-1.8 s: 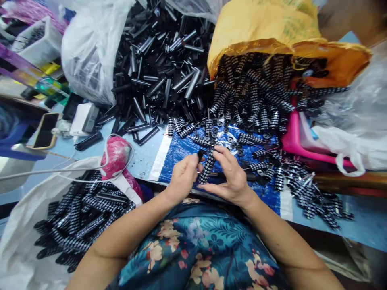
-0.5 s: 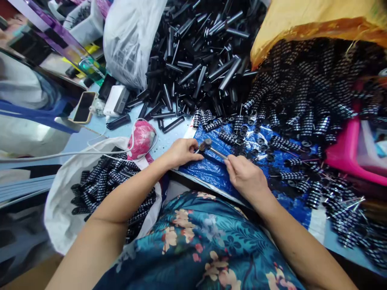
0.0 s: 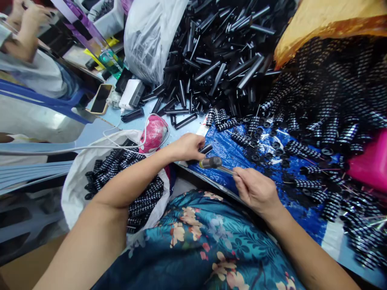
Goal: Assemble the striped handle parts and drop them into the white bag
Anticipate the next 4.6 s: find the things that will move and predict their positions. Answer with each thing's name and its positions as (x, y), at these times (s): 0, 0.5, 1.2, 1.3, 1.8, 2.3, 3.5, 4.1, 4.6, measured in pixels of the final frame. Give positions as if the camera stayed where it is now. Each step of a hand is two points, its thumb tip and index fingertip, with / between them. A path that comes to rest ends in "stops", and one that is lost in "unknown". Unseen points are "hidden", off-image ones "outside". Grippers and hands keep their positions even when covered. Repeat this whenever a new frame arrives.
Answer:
small hammer with black grip: (241, 176) (247, 178) (259, 175) (259, 175) (259, 175) (259, 175) (257, 173) (231, 174) (243, 174)
striped handle part: hidden hidden (332, 94) (316, 115) (273, 167) (262, 158) (207, 149) (210, 151) hidden
glossy black handle cover: hidden (176, 112) (200, 136) (206, 138) (238, 155) (251, 154) (212, 147) (213, 148) hidden
left hand: (200, 160)/(196, 154) (181, 132)/(183, 129) (207, 132)/(199, 132) (216, 131)/(206, 135) (248, 150)/(236, 150) (265, 165)/(255, 163) (212, 154)/(210, 149) (215, 159)/(209, 150) (163, 170)/(164, 161)
right hand: (234, 177)/(230, 172) (243, 171)/(240, 168) (324, 107)/(334, 100) (322, 123)/(324, 117) (299, 144)/(264, 148) (274, 174)/(275, 137) (255, 175)/(250, 173) (228, 178)/(222, 171) (239, 174)/(241, 170)

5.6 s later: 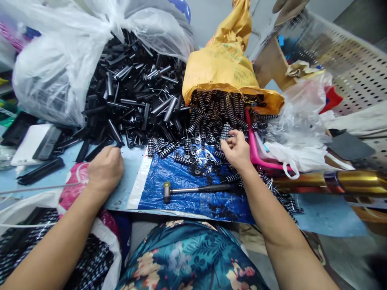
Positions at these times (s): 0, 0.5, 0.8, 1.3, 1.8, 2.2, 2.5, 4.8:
small hammer with black grip: (198, 190) (198, 190) (198, 190) (198, 190) (198, 190) (199, 185) (185, 186) (198, 193)
striped handle part: (225, 133) (203, 179) (196, 178) (189, 194) (178, 192) (154, 180) hidden hidden
glossy black handle cover: (117, 146) (158, 173) (185, 181) (179, 180) (176, 187) (158, 177) hidden hidden
left hand: (121, 152)/(122, 157) (162, 166)/(159, 162) (198, 187)/(190, 180) (179, 178)/(186, 183) (181, 188)/(179, 180) (159, 185)/(157, 179) (161, 188)/(153, 183) (170, 175)/(169, 177)
right hand: (222, 142)/(229, 135) (208, 161)/(195, 162) (203, 166)/(189, 168) (182, 216)/(195, 181) (180, 219)/(191, 177) (195, 188)/(192, 185) (181, 190)/(174, 182) (221, 159)/(212, 165)

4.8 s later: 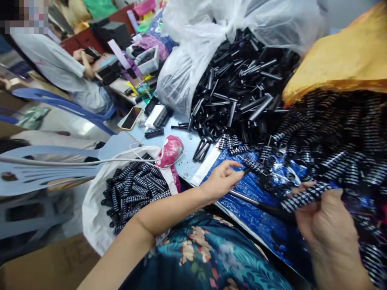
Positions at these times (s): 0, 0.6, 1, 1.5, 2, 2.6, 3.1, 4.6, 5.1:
small hammer with black grip: (260, 206) (260, 206) (260, 206) (260, 206) (260, 206) (271, 205) (255, 206) (260, 205) (260, 205)
striped handle part: (305, 197) (265, 188) (253, 195) (247, 194) (225, 173) (225, 172) hidden hidden hidden
glossy black handle cover: (238, 169) (247, 181) (245, 182) (246, 185) (228, 170) (228, 170) hidden hidden hidden
striped handle part: hidden hidden hidden hidden hidden hidden hidden (345, 156) (288, 198)
glossy black handle cover: hidden hidden hidden hidden hidden hidden hidden (231, 172) (239, 177)
left hand: (248, 173)/(240, 174) (264, 194)/(256, 188) (257, 186)/(251, 192) (261, 191)/(255, 187) (229, 176)/(227, 173) (229, 182)/(222, 173) (187, 192)/(187, 184) (241, 174)/(234, 178) (250, 179)/(243, 172)
right hand: (328, 186)/(302, 187) (282, 177)/(259, 174) (247, 211)/(272, 181) (243, 206)/(265, 185) (257, 208)/(257, 201) (262, 204)/(253, 195) (254, 207)/(251, 203) (331, 164)/(354, 159) (313, 182)/(277, 181)

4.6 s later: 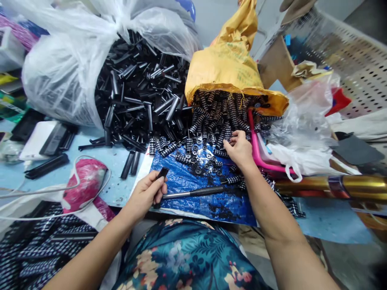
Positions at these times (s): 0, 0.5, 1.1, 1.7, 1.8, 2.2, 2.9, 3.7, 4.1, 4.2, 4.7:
small hammer with black grip: (193, 193) (193, 193) hidden hidden hidden (190, 197) (176, 202) (197, 195) stops
striped handle part: (228, 135) (203, 180) (196, 180) (182, 193) (182, 195) (156, 180) (156, 181) hidden hidden hidden hidden
glossy black handle cover: (160, 179) (168, 180) (185, 177) (182, 180) (180, 181) (160, 176) (158, 177) hidden hidden hidden hidden
striped handle part: hidden hidden hidden hidden hidden hidden hidden (221, 156) (219, 159) (202, 174) (175, 185)
left hand: (167, 177)/(166, 182) (175, 178)/(172, 173) (200, 184)/(193, 184) (183, 182)/(183, 179) (183, 184)/(183, 183) (167, 181)/(163, 178) (164, 186)/(154, 181) (142, 170)/(137, 167) (184, 171)/(184, 170) (195, 169)/(195, 169) (180, 170)/(182, 172)
right hand: (224, 141)/(232, 135) (210, 162)/(197, 169) (196, 195)/(198, 162) (182, 204)/(188, 180) (179, 209)/(185, 180) (188, 199)/(186, 189) (182, 202)/(173, 195) (220, 165)/(217, 161) (227, 163)/(221, 158) (217, 175)/(207, 170) (210, 157)/(209, 153)

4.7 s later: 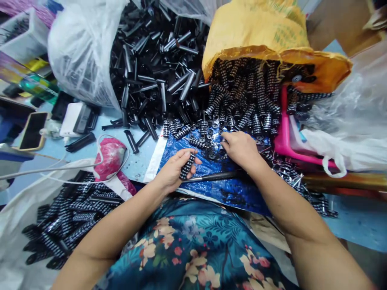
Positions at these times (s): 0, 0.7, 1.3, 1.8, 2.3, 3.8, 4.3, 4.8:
striped handle part: (187, 166) (196, 169) (196, 171) (194, 174) (188, 170) (193, 174) (184, 181) (186, 178)
glossy black handle cover: (143, 139) (143, 139) (143, 139) (143, 139) (143, 139) (143, 139) (143, 135) (143, 148)
glossy black handle cover: (152, 129) (152, 129) (152, 129) (152, 129) (152, 129) (152, 129) (152, 129) (157, 149)
small black end cap: hidden (208, 161) (207, 163) (200, 165) hidden hidden hidden hidden
left hand: (193, 152)/(195, 154) (206, 165)/(204, 169) (206, 167)/(204, 169) (203, 167)/(201, 163) (196, 158)/(197, 156) (201, 162)/(201, 164) (146, 136)/(143, 137) (146, 140)/(152, 142)
right hand: (226, 141)/(226, 137) (212, 161)/(207, 156) (211, 163)/(206, 159) (207, 170)/(205, 160) (213, 156)/(208, 152) (189, 190)/(200, 155) (184, 193)/(187, 161) (187, 189)/(191, 162)

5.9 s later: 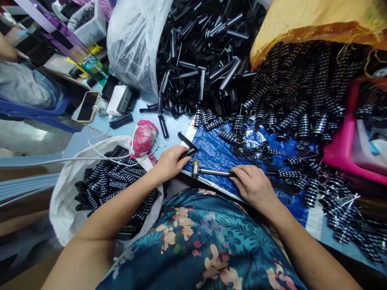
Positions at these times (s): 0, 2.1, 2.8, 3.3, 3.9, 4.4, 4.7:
small hammer with black grip: (232, 174) (233, 172) (249, 169) stops
striped handle part: hidden hidden hidden (288, 166) (285, 164) (246, 163) (241, 164)
left hand: (191, 156)/(191, 153) (121, 185)/(126, 179) (195, 130)/(191, 133) (236, 163)/(231, 161) (266, 166)/(260, 156) (250, 152)/(246, 155) (259, 156)/(250, 158)
right hand: (233, 177)/(230, 171) (232, 174)/(238, 167) (281, 189)/(275, 184) (297, 172)/(288, 165) (292, 171)/(286, 160) (254, 181)/(250, 175) (300, 181)/(294, 174)

